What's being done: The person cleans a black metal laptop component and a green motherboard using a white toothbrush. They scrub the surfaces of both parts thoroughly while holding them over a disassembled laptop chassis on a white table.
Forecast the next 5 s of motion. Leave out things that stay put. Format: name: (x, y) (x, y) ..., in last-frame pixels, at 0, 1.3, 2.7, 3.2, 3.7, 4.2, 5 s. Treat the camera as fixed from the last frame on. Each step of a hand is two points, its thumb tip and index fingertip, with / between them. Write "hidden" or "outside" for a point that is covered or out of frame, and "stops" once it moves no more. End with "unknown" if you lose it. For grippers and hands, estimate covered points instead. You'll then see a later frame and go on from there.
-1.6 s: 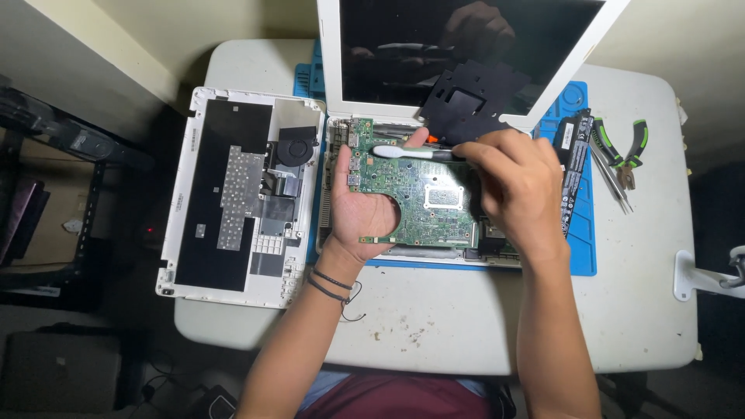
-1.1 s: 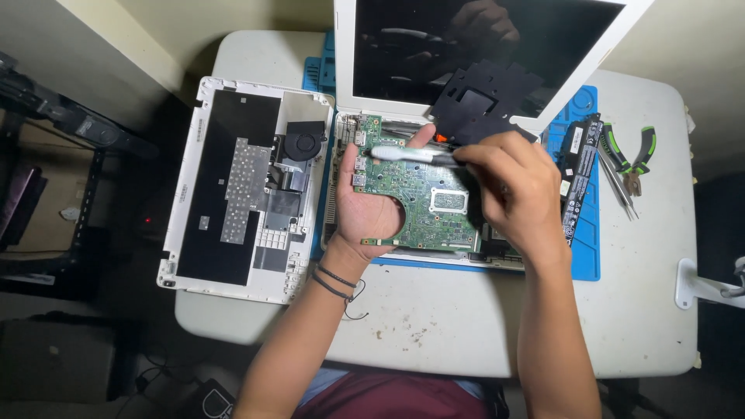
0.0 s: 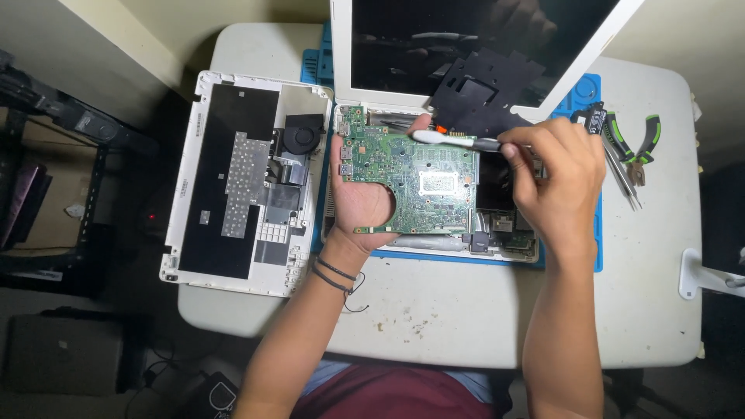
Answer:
white toothbrush: (476, 143) (472, 146) (460, 161) (429, 164) (421, 164) (442, 151) (416, 163)
left hand: (332, 134)/(419, 114) (339, 131)/(428, 113) (342, 134)/(431, 117) (349, 135)/(434, 120) (346, 134)/(430, 121) (349, 125)/(428, 122) (364, 140)/(432, 128)
right hand: (507, 140)/(500, 142) (504, 141)/(499, 145) (487, 152)/(487, 157) (456, 156)/(457, 160) (448, 160)/(447, 162) (473, 148)/(470, 150) (447, 158)/(443, 160)

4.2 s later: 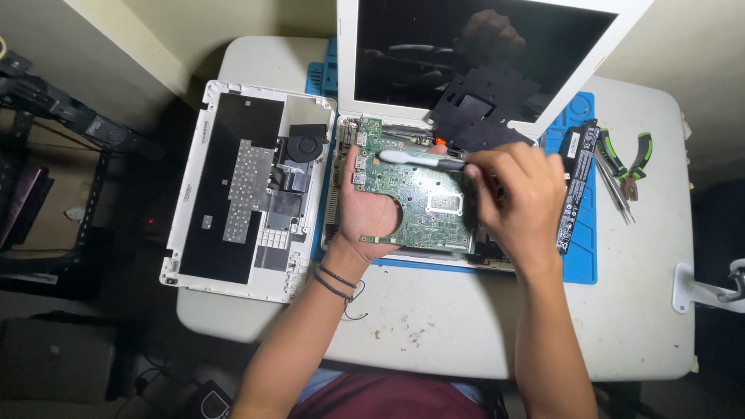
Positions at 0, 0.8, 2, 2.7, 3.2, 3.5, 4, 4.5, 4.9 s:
white toothbrush: (442, 163) (418, 174) (444, 138) (426, 150) (446, 141) (444, 142) (448, 140) (449, 138) (427, 154)
left hand: (354, 136)/(430, 135) (367, 151)/(434, 141) (357, 154)/(410, 135) (367, 153)/(410, 149) (365, 155)/(419, 148) (367, 154)/(420, 149) (368, 148)/(415, 141) (362, 155)/(412, 144) (367, 155)/(411, 145)
right hand: (472, 161)/(470, 163) (447, 170)/(444, 171) (475, 139)/(470, 142) (456, 145)/(453, 148) (484, 142)/(478, 149) (479, 141)/(473, 149) (480, 139)/(478, 144) (484, 137)/(477, 141) (458, 150)/(454, 152)

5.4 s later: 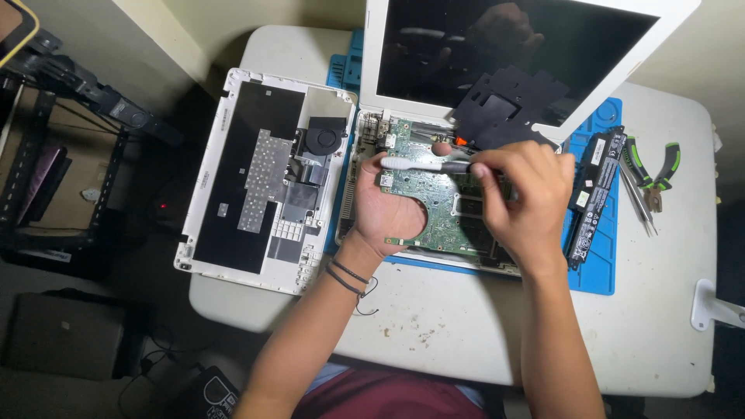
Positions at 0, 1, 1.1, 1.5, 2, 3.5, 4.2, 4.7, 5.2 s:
left hand: (388, 152)/(431, 142) (385, 141)/(439, 137) (384, 145)/(431, 137) (383, 150)/(433, 139) (385, 150)/(430, 139) (386, 149)/(435, 142) (387, 150)/(429, 142) (386, 144)/(431, 140) (377, 135)/(444, 135)
right hand: (477, 157)/(472, 159) (474, 165)/(469, 170) (474, 169)/(474, 174) (488, 163)/(488, 169) (463, 171)/(465, 176) (480, 164)/(480, 169) (468, 174)/(467, 178) (496, 160)/(486, 163) (473, 168)/(481, 172)

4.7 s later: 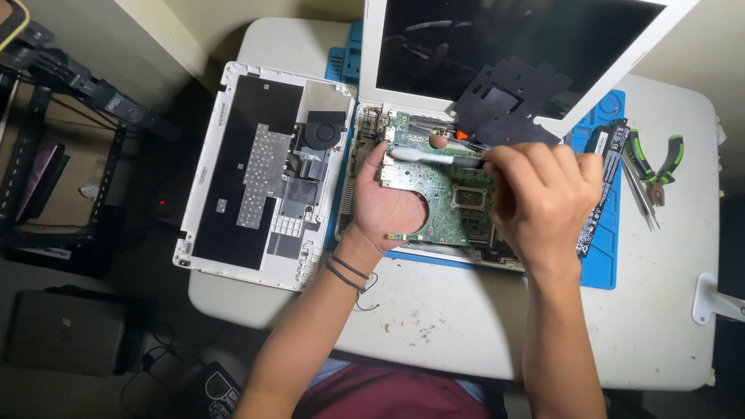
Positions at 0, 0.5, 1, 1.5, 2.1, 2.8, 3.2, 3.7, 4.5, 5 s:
white toothbrush: (456, 161) (455, 171) (452, 161) (442, 164) (462, 156) (443, 153) (446, 141) (459, 138) (465, 136) (467, 149)
left hand: (386, 138)/(433, 135) (378, 129)/(445, 130) (379, 123)/(455, 127) (382, 139)/(439, 127) (379, 136)/(436, 127) (384, 135)/(439, 129) (386, 140)/(437, 138) (383, 132)/(437, 126) (382, 140)/(434, 130) (384, 137)/(440, 127)
right hand: (498, 155)/(488, 158) (475, 163)/(483, 167) (476, 155)/(484, 162) (465, 156)/(472, 164) (487, 150)/(495, 159) (469, 147)/(474, 154) (474, 139)/(475, 145) (489, 138)/(490, 142) (495, 136)/(497, 143) (495, 147)/(497, 154)

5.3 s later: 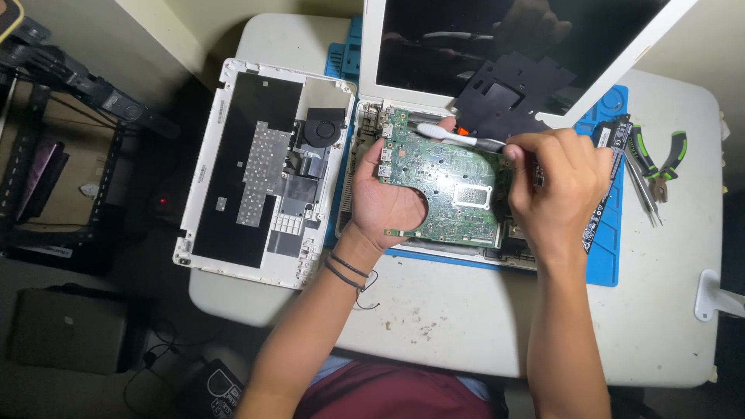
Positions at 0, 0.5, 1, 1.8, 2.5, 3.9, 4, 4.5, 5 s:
white toothbrush: (480, 143) (464, 144) (444, 156) (457, 148) (460, 134) (470, 146) (471, 147) (482, 145) (449, 175)
left hand: (382, 133)/(434, 122) (386, 135)/(430, 127) (405, 147)/(454, 126) (402, 151)/(452, 128) (396, 139)/(430, 137) (378, 133)/(432, 127) (382, 138)/(442, 126) (379, 131)/(434, 119) (384, 139)/(448, 129)
right hand: (511, 138)/(510, 145) (493, 141)/(495, 148) (471, 154)/(471, 157) (486, 145)/(486, 150) (490, 132)/(491, 138) (501, 143)/(500, 150) (500, 143)/(501, 149) (511, 140)/(513, 148) (473, 166)/(478, 170)

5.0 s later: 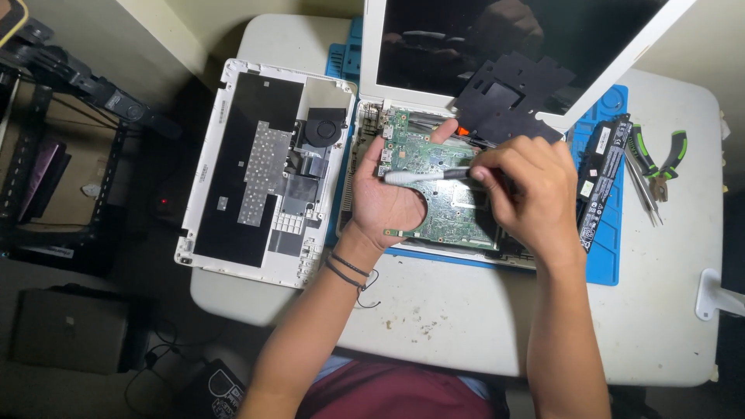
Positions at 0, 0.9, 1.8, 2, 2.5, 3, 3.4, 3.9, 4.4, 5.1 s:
white toothbrush: (448, 175) (462, 173) (455, 178) (461, 167) (477, 178) (487, 152) (475, 148) (484, 144) (465, 172) (457, 176)
right hand: (472, 166)/(477, 170) (485, 162)/(489, 169) (478, 169)/(484, 174) (485, 160)/(490, 165) (508, 168)/(508, 180) (525, 147)/(521, 158) (501, 146)/(505, 154) (511, 142)/(512, 150) (489, 164)/(494, 171) (479, 166)/(486, 173)

